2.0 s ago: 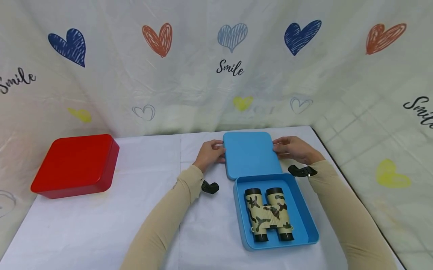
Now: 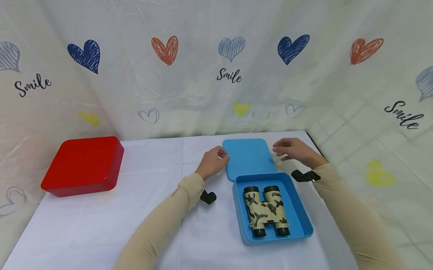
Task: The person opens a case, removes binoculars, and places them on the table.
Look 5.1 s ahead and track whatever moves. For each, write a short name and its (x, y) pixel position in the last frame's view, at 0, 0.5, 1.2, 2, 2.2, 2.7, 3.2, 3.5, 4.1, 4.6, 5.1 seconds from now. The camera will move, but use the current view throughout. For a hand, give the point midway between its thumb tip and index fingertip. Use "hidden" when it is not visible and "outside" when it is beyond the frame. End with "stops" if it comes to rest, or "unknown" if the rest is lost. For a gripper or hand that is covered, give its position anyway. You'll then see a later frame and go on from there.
left hand: (234, 156) (240, 160) (242, 176) (246, 192) (246, 195) (243, 196) stops
right hand: (280, 149) (280, 150) (279, 162) (278, 184) (278, 189) (276, 202) (274, 209) (272, 212) (272, 216) (270, 217) (267, 217)

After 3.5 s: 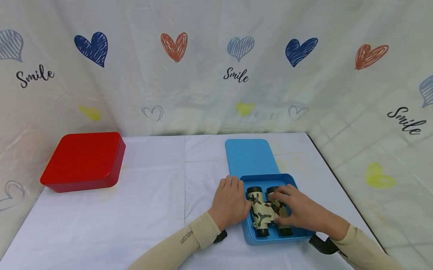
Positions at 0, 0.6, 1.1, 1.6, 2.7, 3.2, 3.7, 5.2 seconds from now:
camouflage binoculars: (269, 211) (270, 212) (269, 212) (269, 212) (269, 213) (271, 212) (275, 210) (290, 197)
right hand: (277, 212) (276, 216) (274, 217) (272, 217) (272, 218) (274, 218) (279, 216) (294, 204)

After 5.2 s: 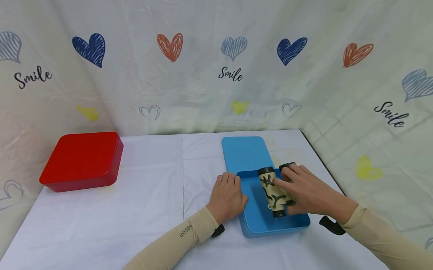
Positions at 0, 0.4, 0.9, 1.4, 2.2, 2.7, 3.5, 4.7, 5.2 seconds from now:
camouflage binoculars: (284, 190) (293, 181) (302, 177) (309, 173) (316, 173) (318, 177) (319, 181) (322, 184) (322, 184)
right hand: (287, 197) (296, 187) (304, 184) (310, 180) (317, 180) (318, 184) (318, 187) (322, 189) (323, 189)

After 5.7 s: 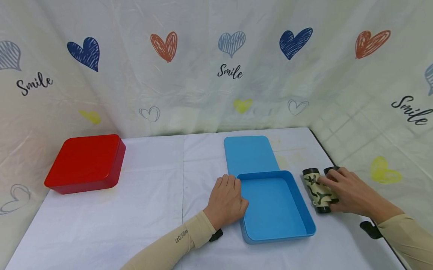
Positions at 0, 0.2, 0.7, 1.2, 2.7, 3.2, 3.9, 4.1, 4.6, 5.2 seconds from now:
camouflage binoculars: (329, 190) (329, 190) (325, 191) (323, 192) (317, 192) stops
left hand: (243, 196) (242, 196) (242, 196) (242, 197) (200, 168) (172, 158) (139, 149) (131, 150) (116, 154) (98, 160)
right hand: (330, 194) (330, 194) (325, 195) (325, 197) (297, 163) (269, 152) (239, 141) (230, 138) (207, 139) (184, 147)

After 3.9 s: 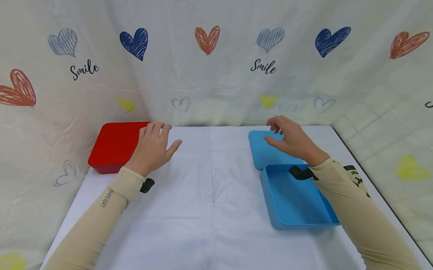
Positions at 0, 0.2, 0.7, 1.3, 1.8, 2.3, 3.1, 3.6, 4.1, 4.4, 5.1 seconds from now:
red square box: (121, 146) (121, 146) (121, 146) (121, 146) (121, 146) (121, 146) (121, 146) (124, 144) (123, 144) (124, 144) (130, 144)
left hand: (180, 136) (172, 137) (157, 141) (138, 146) (124, 147) (119, 147) (116, 153) (117, 155) (115, 163) (115, 163) (120, 166)
right hand: (273, 133) (265, 130) (242, 131) (219, 137) (197, 145) (175, 150) (152, 152) (145, 154) (145, 156) (145, 159) (152, 160)

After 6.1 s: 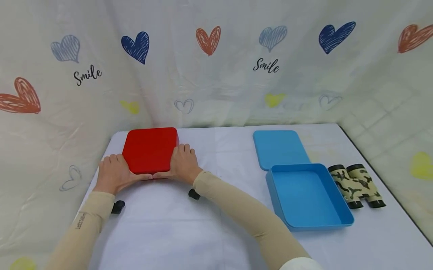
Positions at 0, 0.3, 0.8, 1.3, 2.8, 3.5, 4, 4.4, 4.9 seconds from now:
red square box: (150, 151) (156, 153) (164, 156) (171, 161) (179, 177) (178, 184) (178, 187) (178, 191) (178, 194)
left hand: (139, 174) (144, 176) (153, 180) (159, 185) (167, 205) (166, 213) (167, 217) (166, 222) (166, 225)
right hand: (172, 167) (178, 170) (186, 174) (193, 180) (203, 199) (204, 206) (203, 209) (203, 214) (204, 217)

